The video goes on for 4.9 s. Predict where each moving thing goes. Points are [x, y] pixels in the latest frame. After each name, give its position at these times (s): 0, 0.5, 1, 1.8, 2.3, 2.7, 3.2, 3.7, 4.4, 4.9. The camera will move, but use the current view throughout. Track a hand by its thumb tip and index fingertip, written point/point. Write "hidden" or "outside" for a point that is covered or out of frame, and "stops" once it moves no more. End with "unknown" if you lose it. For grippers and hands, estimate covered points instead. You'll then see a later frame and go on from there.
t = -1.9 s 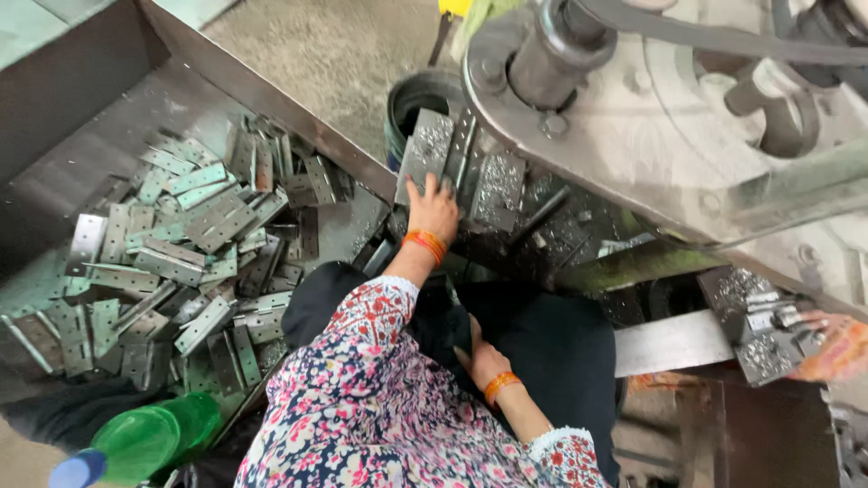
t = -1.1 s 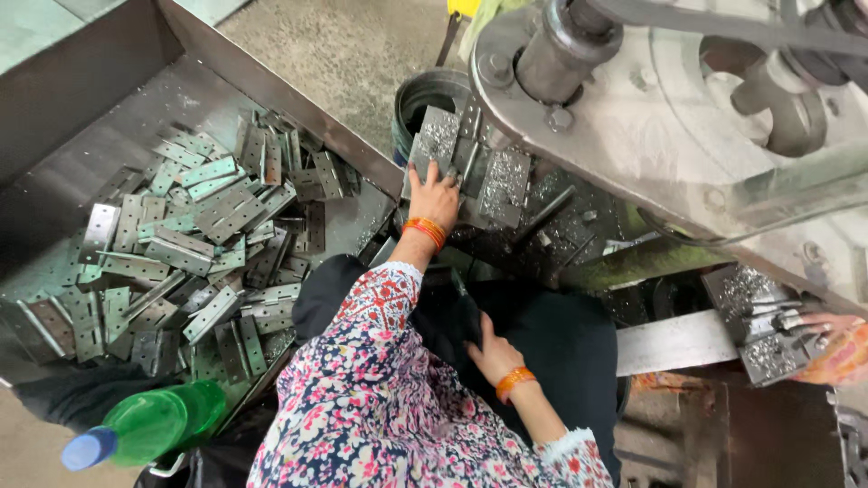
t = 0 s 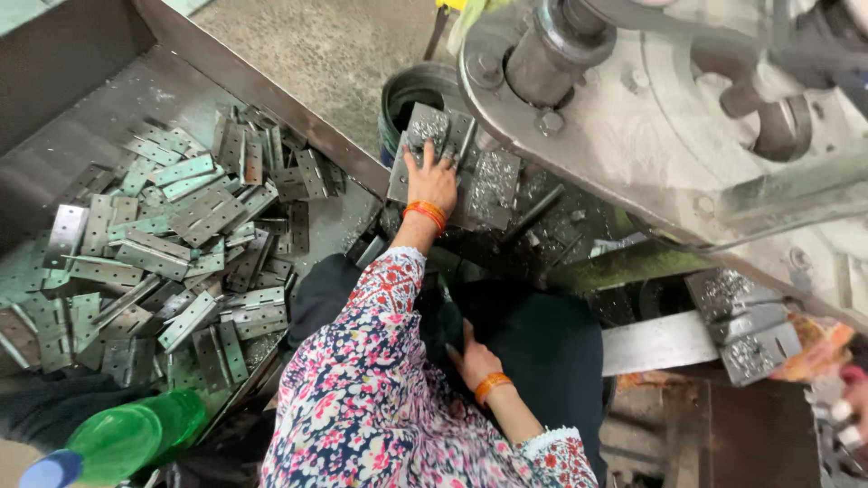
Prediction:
cloth-wrapped lever handle: [450, 323] [468, 302] [472, 301] [475, 301] [477, 307] [477, 307] [477, 307] [467, 311] [451, 322] [449, 329]
steel hinge with holes: [465, 144] [457, 171] [455, 184] [459, 196] [479, 205] [478, 191] [456, 182] [457, 171] [457, 156] [460, 152]
left hand: [451, 174]/[453, 163] [438, 208]/[441, 201] [443, 218]/[440, 214] [450, 227]/[447, 216] [440, 198]/[441, 190] [412, 192]/[412, 161] [442, 207]/[440, 200] [445, 198]/[445, 193] [445, 187]/[444, 182] [449, 181]/[447, 175]
right hand: [448, 347]/[468, 317] [468, 320]/[482, 291] [470, 320]/[485, 290] [473, 318]/[485, 289] [506, 233]/[522, 208] [492, 211]/[497, 196] [468, 262]/[475, 227] [464, 336]/[483, 302] [450, 352]/[469, 316] [449, 358]/[469, 324]

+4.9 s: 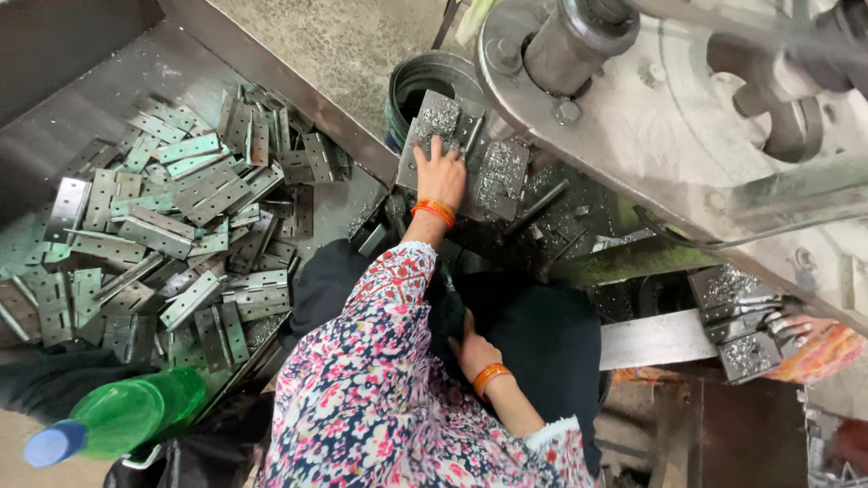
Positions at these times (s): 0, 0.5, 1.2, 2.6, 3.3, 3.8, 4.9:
cloth-wrapped lever handle: [452, 316] [455, 313] [471, 300] [476, 298] [477, 300] [472, 296] [464, 296]
steel hinge with holes: [472, 137] [478, 125] [469, 127] [469, 127] [469, 127] [471, 112] [472, 104]
steel hinge with holes: hidden hidden hidden [399, 165] [465, 185] [458, 155] [459, 150]
left hand: [459, 166]/[457, 161] [465, 161]/[462, 149] [337, 232]/[337, 207] [385, 190]/[404, 168] [444, 216]/[442, 202] [450, 189]/[446, 183] [451, 178]/[448, 172]
right hand: [451, 345]/[471, 311] [457, 335]/[475, 302] [478, 311]/[482, 284] [480, 311]/[485, 282] [475, 310]/[480, 280] [469, 316]/[485, 280] [461, 314]/[479, 283]

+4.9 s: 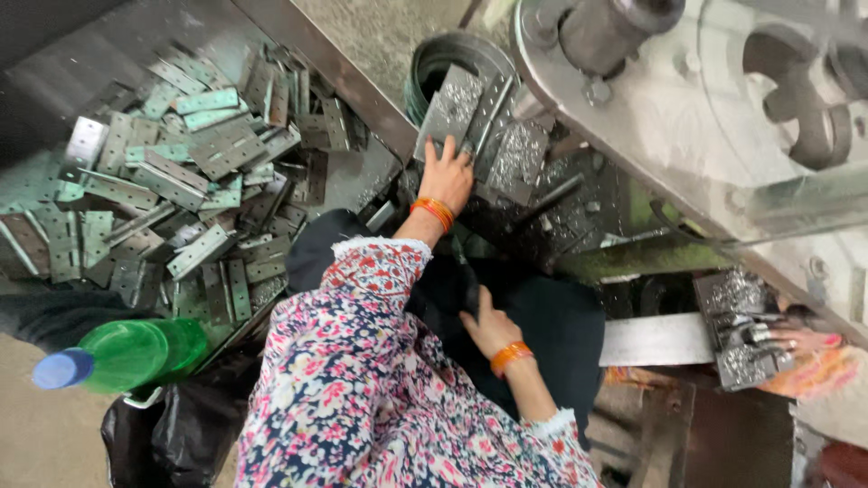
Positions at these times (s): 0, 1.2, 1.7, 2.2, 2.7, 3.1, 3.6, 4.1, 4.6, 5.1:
cloth-wrapped lever handle: [468, 291] [467, 295] [454, 302] [453, 301] [479, 274] [484, 277] [486, 278] [486, 278] [476, 267] [454, 287]
steel hinge with holes: [479, 144] [483, 138] [486, 127] [490, 119] [485, 135] [481, 182] [483, 163] [488, 171] [476, 153] [475, 144]
left hand: [467, 172]/[465, 165] [468, 160]/[469, 149] [466, 161]/[467, 150] [475, 151]/[478, 135] [466, 171]/[466, 160] [457, 209]/[454, 198] [471, 172]/[467, 161] [442, 154]/[448, 133] [458, 176]/[455, 172] [460, 174]/[457, 170]
right hand: [463, 309]/[484, 280] [461, 314]/[483, 280] [451, 329]/[474, 292] [454, 324]/[476, 287] [477, 298]/[493, 268] [484, 293]/[499, 267] [517, 242]/[527, 218] [495, 205]/[500, 188] [472, 251]/[486, 219] [449, 302]/[470, 257]

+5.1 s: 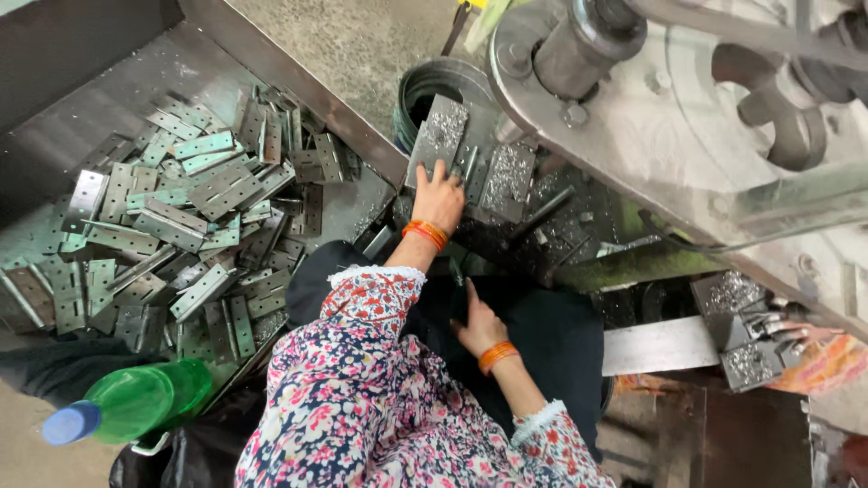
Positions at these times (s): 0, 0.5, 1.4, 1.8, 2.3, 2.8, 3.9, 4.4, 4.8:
steel hinge with holes: [471, 165] [470, 154] [478, 137] [475, 140] [475, 140] [475, 140] [479, 128] stops
steel hinge with holes: [231, 197] [231, 197] [231, 197] [231, 197] [275, 183] [328, 166] [466, 171] stops
left hand: [458, 193]/[455, 190] [459, 185]/[457, 179] [464, 173]/[464, 159] [444, 174]/[447, 156] [238, 194]/[217, 168] [333, 179]/[310, 148] [456, 202]/[451, 196] [459, 203]/[454, 196] [457, 194]/[455, 184]
right hand: [455, 319]/[472, 273] [451, 325]/[469, 279] [445, 326]/[464, 284] [467, 318]/[471, 275] [471, 313]/[464, 278] [468, 308]/[460, 276] [451, 323]/[467, 279] [458, 306]/[473, 268] [456, 314]/[473, 273]

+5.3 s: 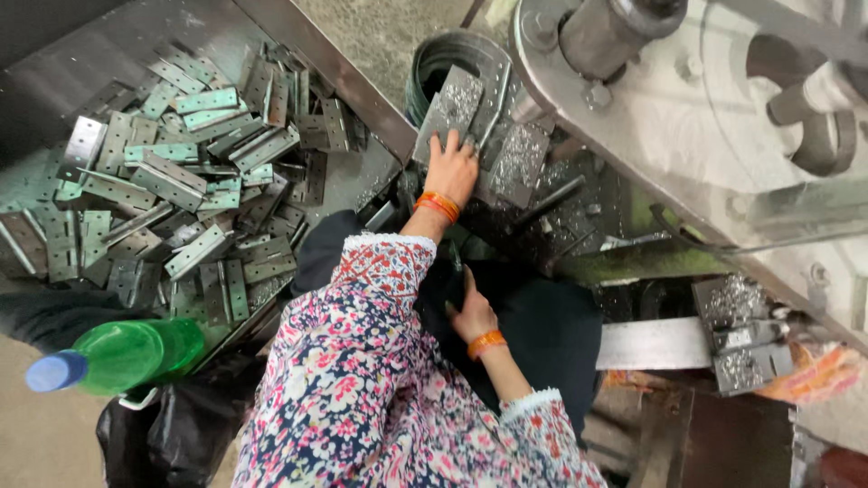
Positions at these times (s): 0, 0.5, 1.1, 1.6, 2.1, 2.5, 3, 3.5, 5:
cloth-wrapped lever handle: [454, 289] [454, 290] [454, 282] [450, 297] [468, 274] [470, 270] [479, 289] [479, 289] [448, 285]
steel hinge with holes: [486, 136] [493, 122] [493, 114] [494, 120] [492, 137] [482, 169] [486, 194] [479, 166] [482, 130]
left hand: [470, 166]/[468, 158] [475, 158]/[474, 151] [476, 153]/[477, 141] [477, 150]/[478, 137] [472, 173]/[473, 159] [460, 197]/[462, 182] [472, 171]/[467, 164] [458, 158]/[463, 136] [468, 154]/[466, 147]
right hand: [449, 309]/[472, 268] [443, 301]/[465, 265] [450, 299]/[470, 264] [445, 305]/[467, 272] [462, 287]/[482, 250] [461, 283]/[482, 246] [505, 220]/[520, 197] [483, 202]/[488, 174] [441, 303]/[464, 263]

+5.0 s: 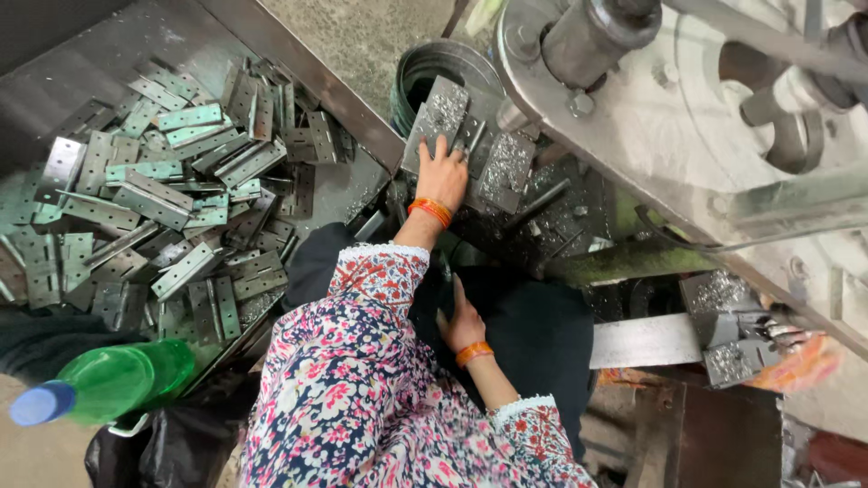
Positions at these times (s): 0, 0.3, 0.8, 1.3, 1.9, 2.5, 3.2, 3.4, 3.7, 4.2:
cloth-wrapped lever handle: [445, 297] [461, 282] [451, 291] [441, 293] [467, 292] [466, 293] [477, 298] [480, 296] [475, 285] [443, 297]
steel hinge with holes: [473, 144] [472, 133] [477, 129] [476, 117] [481, 122] [481, 122] [481, 122] [481, 122] [481, 122] [483, 107]
steel hinge with holes: hidden hidden hidden hidden hidden [271, 165] [468, 163] [464, 162] [462, 162] [466, 150]
left hand: [460, 168]/[458, 160] [461, 162]/[458, 157] [460, 164]/[458, 154] [466, 160]/[464, 143] [306, 187]/[294, 168] [285, 191]/[285, 178] [465, 184]/[468, 173] [463, 212]/[463, 199] [455, 195]/[451, 186] [459, 186]/[453, 181]
right hand: [439, 316]/[460, 275] [454, 298]/[469, 260] [445, 304]/[465, 261] [440, 310]/[459, 273] [476, 298]/[462, 267] [477, 299]/[460, 269] [481, 300]/[467, 270] [483, 301]/[470, 269] [467, 303]/[477, 257] [437, 315]/[460, 277]

